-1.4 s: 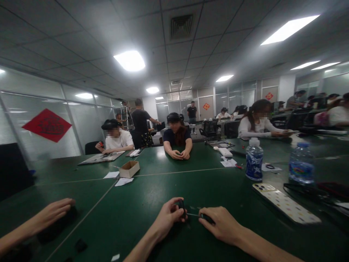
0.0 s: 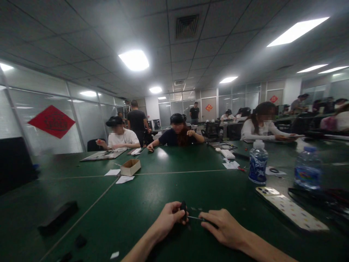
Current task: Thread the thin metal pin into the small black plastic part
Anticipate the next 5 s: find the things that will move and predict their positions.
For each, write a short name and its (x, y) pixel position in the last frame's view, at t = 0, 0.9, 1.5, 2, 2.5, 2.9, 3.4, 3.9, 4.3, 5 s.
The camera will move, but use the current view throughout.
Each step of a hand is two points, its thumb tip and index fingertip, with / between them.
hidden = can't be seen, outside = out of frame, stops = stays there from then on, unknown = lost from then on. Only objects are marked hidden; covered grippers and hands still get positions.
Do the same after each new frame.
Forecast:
small black plastic part: (184, 211) (184, 209) (183, 207) (184, 209) (184, 208) (184, 207) (183, 204) (185, 203) (185, 205) (185, 207)
thin metal pin tool with black handle: (201, 219) (205, 207) (202, 217) (202, 219) (202, 217) (202, 213) stops
left hand: (188, 211)/(189, 212) (187, 209)/(189, 210) (186, 208)/(188, 206) (188, 210)/(190, 211) (187, 208)/(189, 210) (186, 207)/(188, 208) (185, 206)/(185, 202) (185, 207)/(185, 199) (183, 203)/(184, 203) (185, 206)/(186, 198)
right hand: (203, 223)/(199, 222) (204, 210)/(201, 206) (203, 221)/(199, 220) (203, 223)/(199, 219) (203, 220)/(199, 216) (203, 214)/(199, 210) (202, 220)/(198, 216) (203, 216)/(199, 212) (203, 214)/(200, 211) (203, 218)/(199, 214)

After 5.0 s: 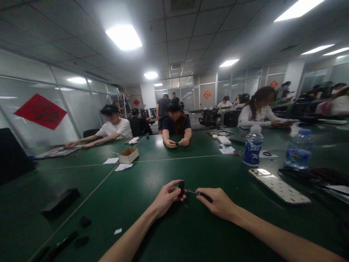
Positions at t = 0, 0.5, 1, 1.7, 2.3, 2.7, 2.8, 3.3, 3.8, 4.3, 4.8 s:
left hand: (181, 188)/(182, 181) (182, 189)/(183, 186) (182, 189)/(182, 186) (183, 189)/(182, 186) (183, 192)/(184, 188) (182, 189)/(183, 189) (181, 188)/(183, 189) (181, 187)/(182, 187) (180, 186)/(181, 187) (179, 185)/(179, 184) (179, 186)/(182, 184)

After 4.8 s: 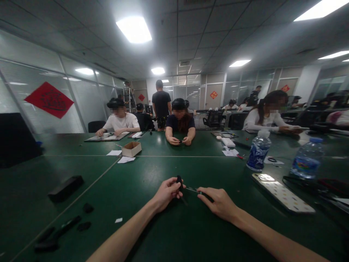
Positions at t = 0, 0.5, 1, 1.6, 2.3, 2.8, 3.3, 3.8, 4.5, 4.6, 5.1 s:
left hand: (181, 183)/(183, 181) (183, 185)/(187, 183) (183, 185)/(186, 184) (182, 184)/(184, 182) (183, 186)/(184, 183) (182, 185)/(181, 178) (182, 186)/(183, 179) (184, 189)/(186, 186) (184, 190)/(185, 184) (183, 190)/(184, 183) (184, 193)/(186, 186)

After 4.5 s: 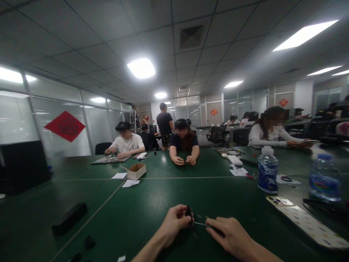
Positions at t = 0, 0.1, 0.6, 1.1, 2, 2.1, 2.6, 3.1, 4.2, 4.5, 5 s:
thin metal pin tool with black handle: (208, 226) (207, 226) (209, 228) (208, 226) (209, 226) (209, 227) (209, 224) (209, 223) (209, 225) (211, 216) (210, 226)
right hand: (208, 228)/(205, 226) (208, 228)/(205, 227) (209, 231)/(206, 230) (209, 229)/(206, 229) (210, 230)/(205, 225) (210, 230)/(206, 226) (210, 229)/(205, 222) (210, 228)/(206, 225) (210, 229)/(204, 222) (211, 220)/(206, 216) (210, 229)/(206, 228)

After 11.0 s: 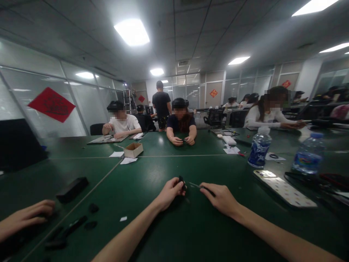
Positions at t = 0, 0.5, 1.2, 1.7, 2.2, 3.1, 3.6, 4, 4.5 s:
thin metal pin tool with black handle: (202, 187) (201, 193) (199, 194) (200, 192) (200, 192) (201, 188) (200, 191) stops
left hand: (184, 182)/(185, 185) (184, 182)/(186, 180) (183, 182)/(182, 178) (184, 183)/(182, 175) (185, 184)/(187, 179) (183, 182)/(186, 182) (183, 182)/(186, 180) (185, 184)/(187, 183) (186, 185)/(188, 184)

